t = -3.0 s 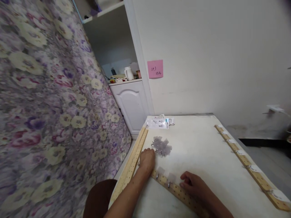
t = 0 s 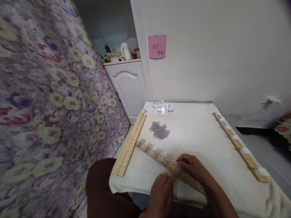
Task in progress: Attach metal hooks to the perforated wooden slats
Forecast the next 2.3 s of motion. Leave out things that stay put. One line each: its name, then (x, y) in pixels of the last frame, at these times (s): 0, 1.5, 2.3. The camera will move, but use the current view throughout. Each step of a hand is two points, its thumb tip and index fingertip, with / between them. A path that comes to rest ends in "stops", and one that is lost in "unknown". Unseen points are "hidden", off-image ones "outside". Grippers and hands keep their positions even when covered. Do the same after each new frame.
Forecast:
right hand: (180, 163)/(179, 164) (180, 164)/(179, 164) (180, 170)/(179, 164)

